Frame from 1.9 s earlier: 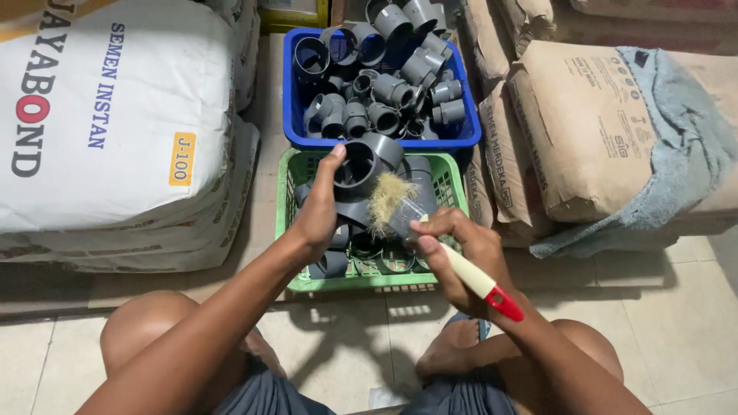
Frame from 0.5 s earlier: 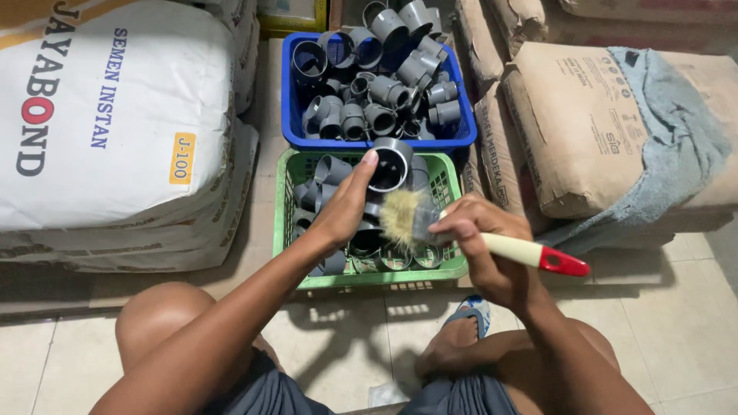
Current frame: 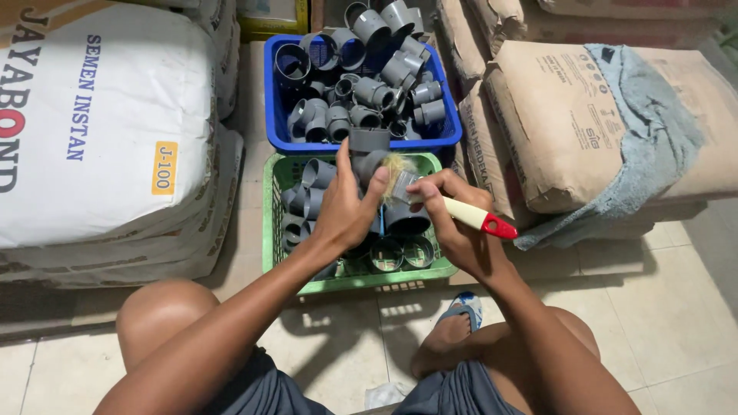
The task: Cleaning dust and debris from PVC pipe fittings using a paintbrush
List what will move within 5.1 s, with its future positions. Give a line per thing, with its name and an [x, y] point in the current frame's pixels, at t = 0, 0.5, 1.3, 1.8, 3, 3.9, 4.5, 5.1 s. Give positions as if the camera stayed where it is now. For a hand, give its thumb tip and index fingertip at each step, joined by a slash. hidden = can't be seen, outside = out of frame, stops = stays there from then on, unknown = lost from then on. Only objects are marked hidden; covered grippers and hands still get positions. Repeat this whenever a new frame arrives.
paintbrush with cream and red handle: [444, 204] [426, 226] [446, 194] [484, 164] [449, 202] [509, 164] [457, 175] [447, 201]
gray PVC tee fittings tied with black cord: [371, 164] [382, 162] [386, 157] [387, 161] [386, 181] [379, 160] [348, 150] [345, 146]
left hand: [388, 161]/[350, 133] [395, 186]/[359, 128] [399, 179]/[362, 126] [389, 158]/[385, 145] [376, 197]/[392, 144] [386, 179]/[367, 118] [343, 135]/[353, 131] [314, 123]/[347, 124]
right hand: [421, 184]/[407, 192] [396, 206]/[389, 206] [422, 177]/[406, 180] [489, 142]/[461, 155] [421, 197]/[408, 186] [509, 147]/[479, 145] [441, 168]/[420, 154] [421, 191]/[403, 189]

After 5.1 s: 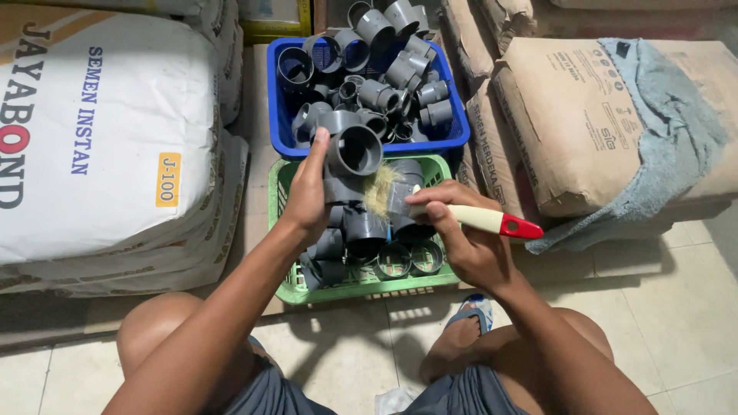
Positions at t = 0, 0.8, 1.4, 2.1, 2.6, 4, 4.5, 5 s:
paintbrush with cream and red handle: [452, 212] [443, 174] [366, 143] [360, 138] [367, 145] [348, 142] [359, 147] [349, 142]
gray PVC tee fittings tied with black cord: [348, 156] [398, 243] [391, 201] [429, 172] [487, 146] [457, 160] [450, 164] [448, 168]
left hand: [317, 134]/[350, 133] [405, 249]/[398, 230] [395, 182]/[398, 180] [352, 152]/[381, 136] [361, 147]/[376, 134] [359, 137]/[366, 131] [365, 143]/[375, 139] [356, 134]/[369, 127]
right hand: [425, 203]/[407, 200] [432, 176]/[428, 175] [424, 193]/[405, 147] [430, 171]/[433, 157] [503, 144]/[488, 142] [466, 166]/[470, 155] [456, 169]/[456, 154] [458, 168]/[457, 161]

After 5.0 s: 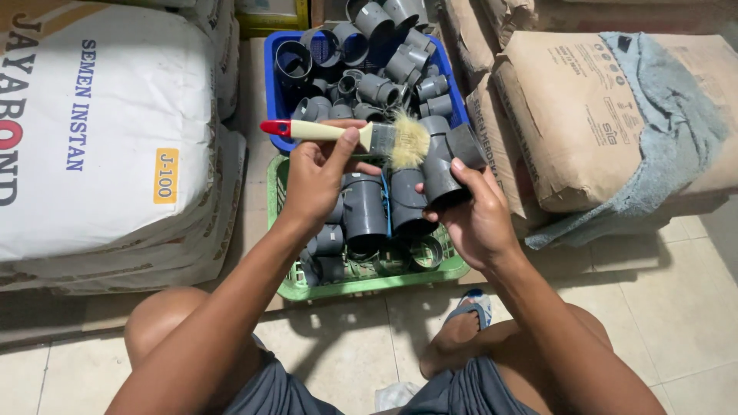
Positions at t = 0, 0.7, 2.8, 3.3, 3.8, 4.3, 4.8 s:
paintbrush with cream and red handle: [346, 135] [354, 142] hidden hidden [421, 302] [321, 164] [332, 175]
gray PVC tee fittings tied with black cord: [447, 161] [447, 170] [440, 167] [439, 166] [442, 170] [425, 176] [434, 170]
left hand: [353, 127]/[366, 119] [361, 139]/[374, 131] unknown
right hand: [457, 161]/[456, 154] [449, 174]/[452, 149] [449, 180]/[451, 146] [449, 180]/[451, 144] [450, 182]/[449, 150] [429, 179]/[429, 160] [439, 175]/[439, 162]

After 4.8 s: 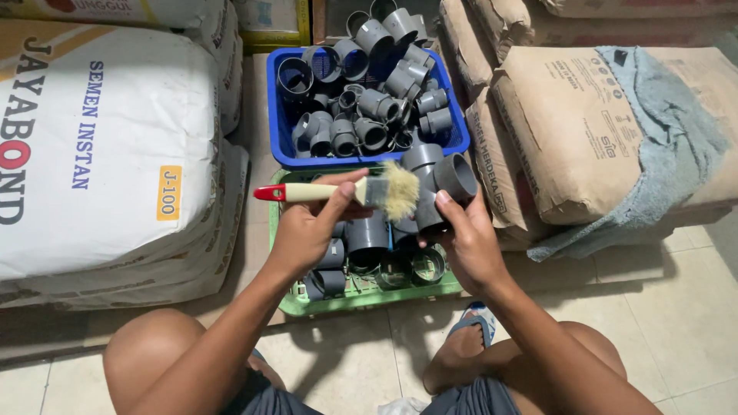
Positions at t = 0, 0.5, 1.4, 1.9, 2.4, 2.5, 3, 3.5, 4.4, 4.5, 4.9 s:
paintbrush with cream and red handle: [337, 193] [349, 205] [345, 196] [302, 157] [321, 177] [318, 172] [326, 173] [343, 194] [304, 162] [318, 171] [343, 193]
gray PVC tee fittings tied with black cord: [436, 187] [442, 183] [407, 204] [471, 159] [427, 190] [433, 186] [425, 210] [433, 218] [439, 199] [426, 209] [429, 220]
left hand: [350, 185]/[362, 169] [365, 200]/[371, 180] [362, 188]/[369, 186] [306, 147]/[318, 145] [324, 167]/[333, 165] [320, 162]/[329, 160] [326, 164]/[341, 161] [358, 191]/[364, 187] [302, 149]/[321, 151] [317, 161]/[333, 159] [358, 191]/[366, 189]
right hand: [441, 191]/[441, 179] [446, 189]/[449, 174] [419, 212]/[420, 188] [496, 158]/[490, 144] [439, 195]/[443, 174] [443, 191]/[449, 172] [424, 223]/[433, 195] [413, 235]/[431, 192] [425, 213]/[438, 174] [416, 233]/[431, 184] [415, 246]/[414, 200]

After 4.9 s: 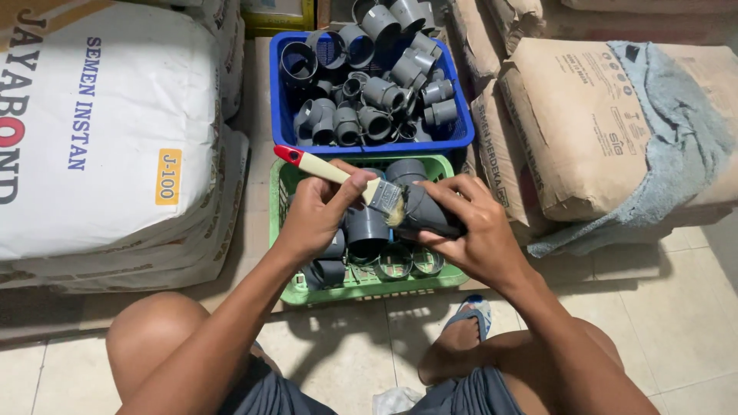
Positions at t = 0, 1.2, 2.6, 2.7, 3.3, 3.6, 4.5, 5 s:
paintbrush with cream and red handle: [346, 180] [349, 188] [308, 149] [316, 153] [343, 179] [351, 186] [381, 195] [393, 218]
gray PVC tee fittings tied with black cord: [434, 210] [425, 199] [434, 192] [433, 194] [438, 194] [425, 200] [505, 160] [484, 179]
left hand: [362, 178]/[370, 176] [359, 181]/[372, 181] [302, 140]/[320, 138] [309, 143]/[326, 141] [353, 170]/[368, 170] [356, 178]/[370, 180] [354, 199]/[381, 181] [373, 209]/[399, 200]
right hand: [418, 236]/[419, 188] [417, 219]/[455, 162] [422, 214]/[452, 159] [423, 219]/[456, 159] [426, 205]/[448, 147] [415, 228]/[450, 157] [523, 159]/[528, 151] [507, 172]/[493, 166]

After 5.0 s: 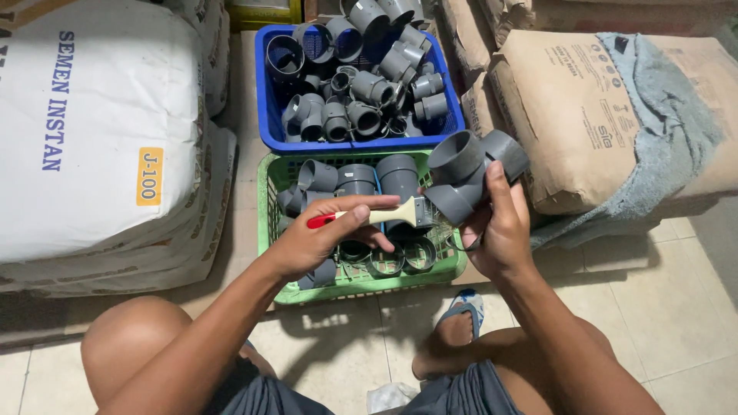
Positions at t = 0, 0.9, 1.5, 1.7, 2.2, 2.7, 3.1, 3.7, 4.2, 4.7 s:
paintbrush with cream and red handle: [383, 216] [395, 219] [399, 213] [411, 213] [391, 204] [372, 228] [395, 208] [395, 209] hidden hidden
gray PVC tee fittings tied with black cord: [475, 174] [460, 173] [464, 162] [513, 142] [469, 162] [415, 196] [476, 132] [489, 162] [427, 189] [438, 171]
left hand: [362, 207]/[389, 197] [386, 228]/[404, 207] [401, 218]/[414, 219] [403, 223]/[415, 230] [384, 210]/[397, 228] [373, 226]/[369, 250] [379, 213]/[387, 231] [382, 215]/[395, 236] [383, 224]/[382, 241] [380, 215]/[385, 235]
right hand: [498, 167]/[484, 160] [481, 167]/[477, 147] [474, 170]/[476, 148] [530, 152]/[523, 137] [457, 171]/[463, 140] [411, 224]/[413, 165] [489, 140]/[508, 110] [536, 143]/[510, 117] [425, 212]/[444, 134] [445, 176]/[468, 119]

